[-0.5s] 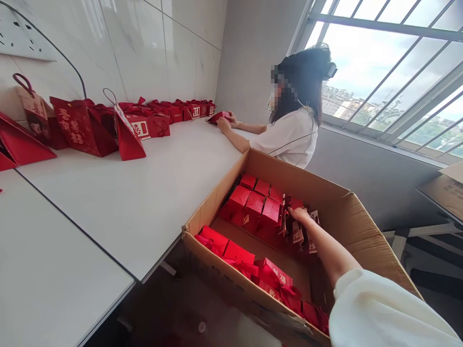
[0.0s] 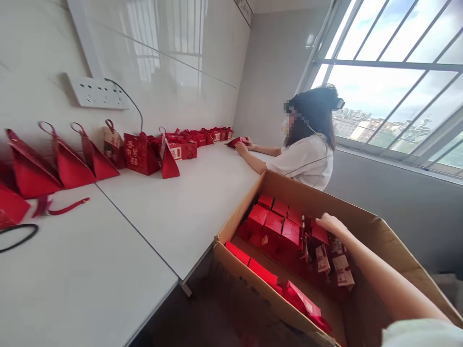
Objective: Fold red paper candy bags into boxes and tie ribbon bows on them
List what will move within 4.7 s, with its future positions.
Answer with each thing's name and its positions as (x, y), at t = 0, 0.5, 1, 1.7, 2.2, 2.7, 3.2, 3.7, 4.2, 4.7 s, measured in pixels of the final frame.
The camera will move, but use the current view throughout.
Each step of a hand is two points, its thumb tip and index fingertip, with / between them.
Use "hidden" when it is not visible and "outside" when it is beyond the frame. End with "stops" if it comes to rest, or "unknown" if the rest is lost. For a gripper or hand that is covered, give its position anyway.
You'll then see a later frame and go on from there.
red candy box with white cartoon label and window: (169, 159) (169, 159) (169, 159) (168, 165) (113, 185) outside outside outside outside outside
right hand: (310, 212)/(318, 217) outside/(96, 331) outside/(10, 233) (167, 156)/(174, 155) (118, 158)/(123, 164) outside outside outside outside unknown

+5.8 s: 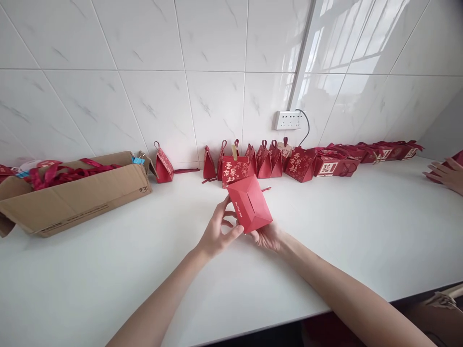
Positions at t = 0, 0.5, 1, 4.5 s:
red candy box with white cartoon label and window: (249, 203) (264, 215) (245, 203) hidden
left hand: (242, 225)/(232, 193) (245, 244)/(251, 215) (230, 209)/(221, 193) (260, 230)/(254, 232)

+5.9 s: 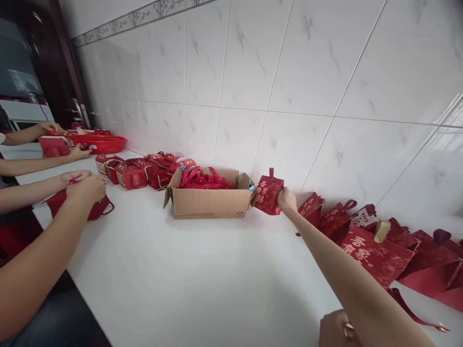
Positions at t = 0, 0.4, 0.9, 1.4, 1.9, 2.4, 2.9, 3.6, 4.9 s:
red floral candy box with gold characters: (268, 195) (413, 329) hidden hidden hidden hidden hidden hidden hidden
left hand: (332, 288)/(331, 291) (305, 266)/(318, 280) (426, 342)/(404, 346) outside outside outside outside (399, 330)/(384, 323) outside/(402, 299)
right hand: (277, 188)/(275, 193) (387, 279)/(374, 273) outside/(401, 346) outside outside outside outside outside/(459, 343) outside/(410, 340)

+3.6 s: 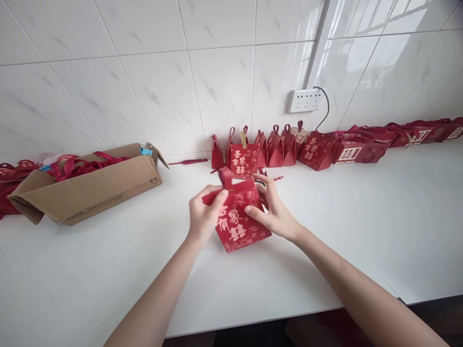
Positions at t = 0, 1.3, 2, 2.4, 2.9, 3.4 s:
red floral candy box with gold characters: (240, 216) (248, 190) (243, 187) (246, 185) (245, 188) (244, 189)
left hand: (225, 190)/(225, 192) (245, 206)/(229, 174) (246, 210)/(220, 171) (248, 218)/(224, 185) (229, 197)/(231, 192) (235, 197)/(228, 188)
right hand: (245, 206)/(250, 179) (255, 187)/(240, 192) (257, 185)/(242, 189) (264, 190)/(248, 185) (252, 209)/(255, 169) (267, 176)/(245, 183)

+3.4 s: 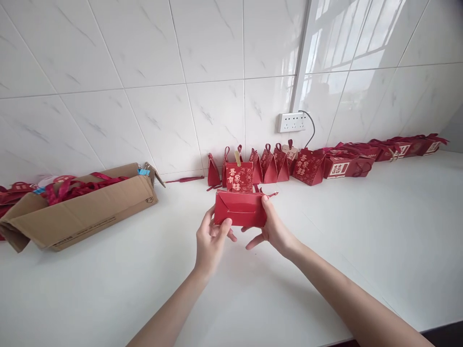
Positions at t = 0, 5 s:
left hand: (231, 217)/(224, 208) (239, 241)/(243, 245)

